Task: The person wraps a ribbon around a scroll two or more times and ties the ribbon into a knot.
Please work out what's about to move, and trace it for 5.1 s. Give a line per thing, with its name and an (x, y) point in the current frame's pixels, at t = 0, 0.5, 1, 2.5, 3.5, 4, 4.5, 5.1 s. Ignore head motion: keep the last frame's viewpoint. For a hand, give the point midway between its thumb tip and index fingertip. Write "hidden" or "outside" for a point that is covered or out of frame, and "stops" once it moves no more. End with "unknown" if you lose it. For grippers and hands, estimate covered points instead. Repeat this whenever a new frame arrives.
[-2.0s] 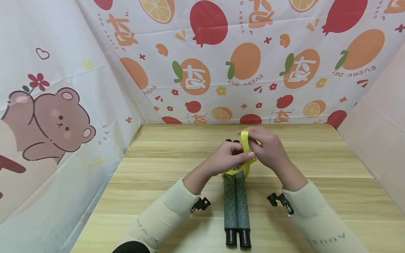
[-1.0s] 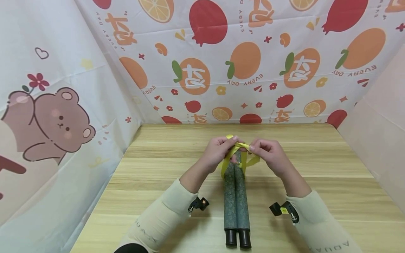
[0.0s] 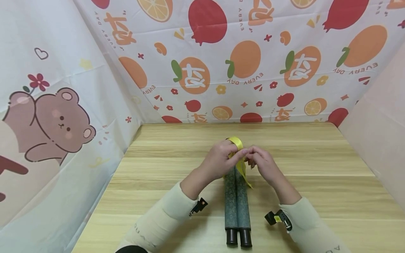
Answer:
yellow ribbon: (239, 156) (237, 149) (233, 151) (235, 161) (234, 173) stops
left hand: (233, 157) (235, 157) (229, 158) (186, 137) (164, 146) (162, 151) stops
right hand: (236, 156) (234, 151) (232, 153) (267, 146) (283, 156) (283, 156) (282, 160) (281, 164)

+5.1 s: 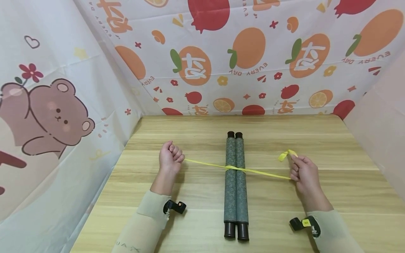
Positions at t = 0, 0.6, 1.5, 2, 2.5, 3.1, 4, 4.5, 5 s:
left hand: (160, 147) (161, 140) (174, 147) (196, 150) (214, 163) (216, 171) (210, 172) (212, 173) (218, 163)
right hand: (284, 159) (284, 159) (290, 156) (264, 157) (238, 167) (236, 171) (241, 174) (246, 179) (245, 180)

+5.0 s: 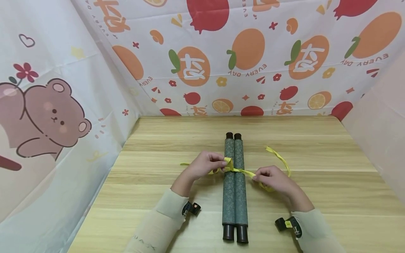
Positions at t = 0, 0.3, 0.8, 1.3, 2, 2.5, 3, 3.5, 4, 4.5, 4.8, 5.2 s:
left hand: (217, 164) (218, 164) (217, 162) (215, 163) (220, 166) (218, 163) (220, 164) (220, 167) (221, 172) (222, 176) (222, 174) (221, 165)
right hand: (244, 182) (244, 181) (242, 182) (243, 181) (242, 181) (246, 180) (250, 179) (269, 160) (253, 137) (211, 140) (208, 147) (212, 147)

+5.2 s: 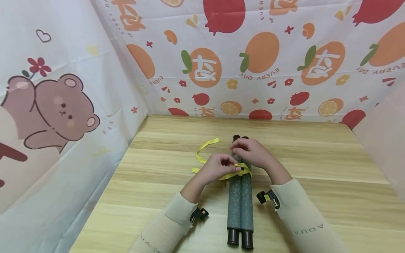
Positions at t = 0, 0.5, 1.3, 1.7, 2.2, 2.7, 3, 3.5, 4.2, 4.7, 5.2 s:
left hand: (229, 169) (229, 164) (228, 156) (218, 161) (198, 169) (201, 165) (202, 167) (227, 191) (223, 166) (231, 168) (229, 169)
right hand: (221, 150) (224, 164) (228, 158) (226, 160) (226, 164) (226, 163) (225, 161) (227, 160) (225, 162) (224, 163) (233, 170)

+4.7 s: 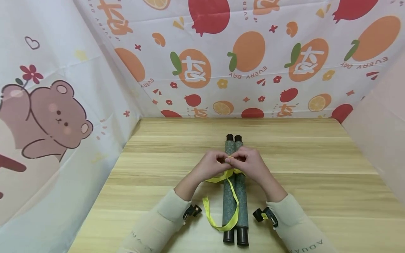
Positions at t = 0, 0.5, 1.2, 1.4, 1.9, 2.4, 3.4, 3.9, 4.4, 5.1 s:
right hand: (216, 161) (225, 168) (222, 187) (224, 180) (225, 176) (226, 172) (223, 169) (224, 165) stops

